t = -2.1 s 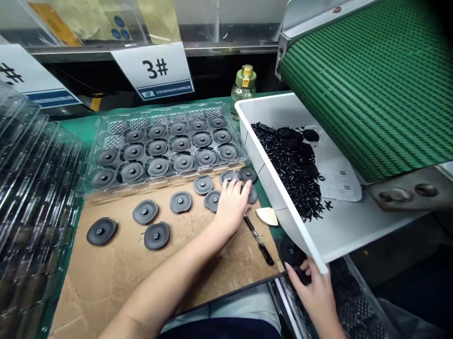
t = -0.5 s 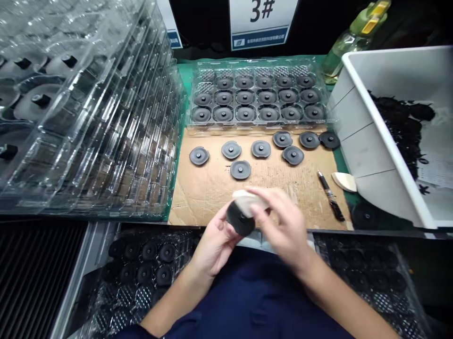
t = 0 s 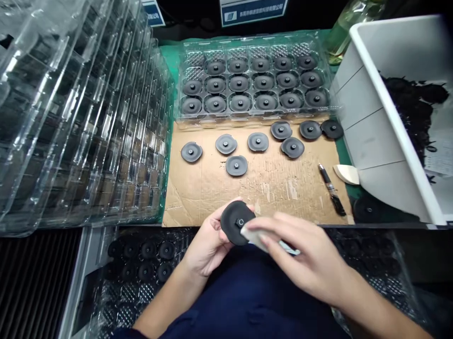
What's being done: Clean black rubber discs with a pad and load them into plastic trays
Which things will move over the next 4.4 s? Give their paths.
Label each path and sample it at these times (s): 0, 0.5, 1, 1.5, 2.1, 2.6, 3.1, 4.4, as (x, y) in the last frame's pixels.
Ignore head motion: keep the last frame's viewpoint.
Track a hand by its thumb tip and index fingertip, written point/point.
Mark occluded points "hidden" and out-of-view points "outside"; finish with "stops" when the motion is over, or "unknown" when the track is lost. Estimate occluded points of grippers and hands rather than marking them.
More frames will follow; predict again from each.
black rubber disc: (239, 223) (253, 226) (255, 221) (255, 253) (256, 289) (255, 271) (241, 244) (253, 238)
white wedge-shaped pad: (258, 236) (277, 215) (291, 199) (270, 300) (269, 216) (263, 217) (254, 219) hidden
left hand: (237, 233)/(245, 199) (255, 227)/(260, 212) (246, 224)/(256, 203) (263, 260)/(259, 219) (232, 287)/(261, 254) (255, 270)/(259, 244) (226, 256)/(243, 219) (247, 234)/(260, 215)
right hand: (255, 234)/(238, 227) (263, 204)/(240, 206) (283, 207)/(271, 193) (282, 284)/(255, 272) (276, 209)/(266, 204) (269, 268)/(238, 261) (261, 220)/(241, 217) (263, 223)/(239, 231)

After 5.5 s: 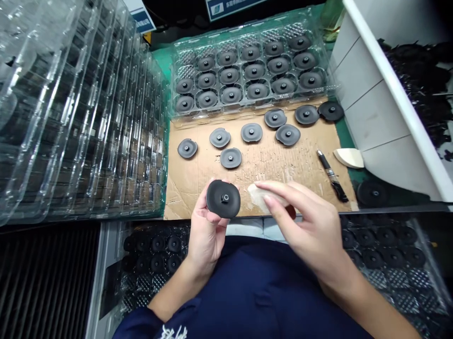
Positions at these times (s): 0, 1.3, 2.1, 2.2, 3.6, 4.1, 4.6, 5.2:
black rubber disc: (224, 199) (229, 195) (230, 196) (229, 197) (234, 213) hidden hidden (259, 214)
white wedge-shaped pad: (263, 198) (274, 203) (256, 199) (233, 215) (239, 232) (260, 205) (248, 181) (280, 182)
left hand: (225, 206)/(216, 181) (237, 216)/(214, 180) (233, 216)/(210, 183) (232, 214)/(211, 182) (244, 221)/(239, 190) unknown
right hand: (259, 203)/(245, 195) (273, 207)/(266, 193) (254, 212)/(238, 205) (247, 220)/(231, 209) (235, 223)/(216, 218) (273, 215)/(252, 207) (263, 186)/(241, 187) (291, 198)/(277, 194)

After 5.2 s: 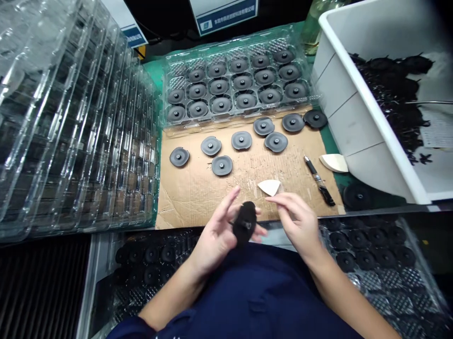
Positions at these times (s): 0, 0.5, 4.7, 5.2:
black rubber disc: (245, 223) (264, 263) hidden (230, 285)
left hand: (232, 235)/(237, 190) (273, 287)/(242, 218) unknown
right hand: (280, 204)/(266, 201) (283, 258)/(277, 247) unknown

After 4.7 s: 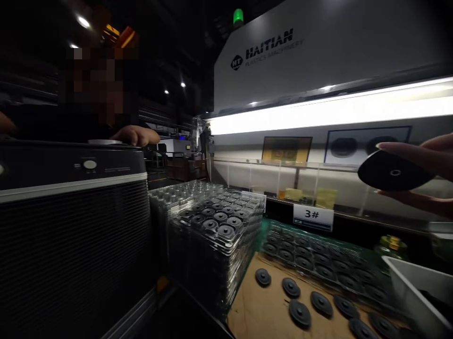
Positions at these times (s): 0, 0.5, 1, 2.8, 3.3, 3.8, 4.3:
black rubber disc: hidden (339, 327) outside (330, 321) (322, 318) (314, 316) (307, 315)
white wedge-shaped pad: hidden hidden outside (329, 302) (335, 327) outside outside

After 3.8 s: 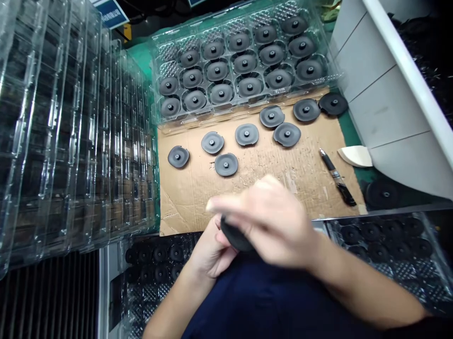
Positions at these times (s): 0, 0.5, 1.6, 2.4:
black rubber disc: (228, 210) (222, 204) (223, 248) (218, 275)
white wedge-shaped pad: (259, 195) (263, 194) (264, 272) outside
right hand: (243, 205)/(222, 198) (261, 204)/(256, 189) (266, 283)/(245, 273) (217, 326)/(195, 320)

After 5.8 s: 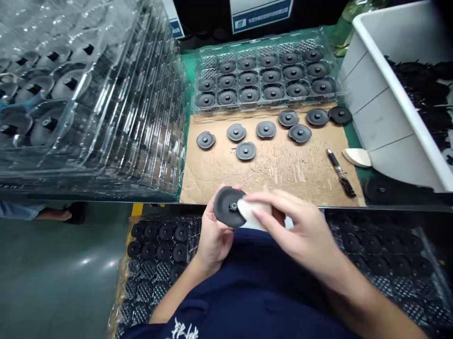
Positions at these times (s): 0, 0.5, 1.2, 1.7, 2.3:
black rubber disc: (231, 206) (229, 212) (226, 220) (246, 206) (285, 210)
white wedge-shaped pad: (252, 212) (200, 230) (254, 182) (283, 180) (297, 175)
right hand: (252, 209)/(239, 203) (220, 229)/(202, 224) (260, 184)/(247, 181) (290, 192)/(280, 187) (296, 219)/(290, 209)

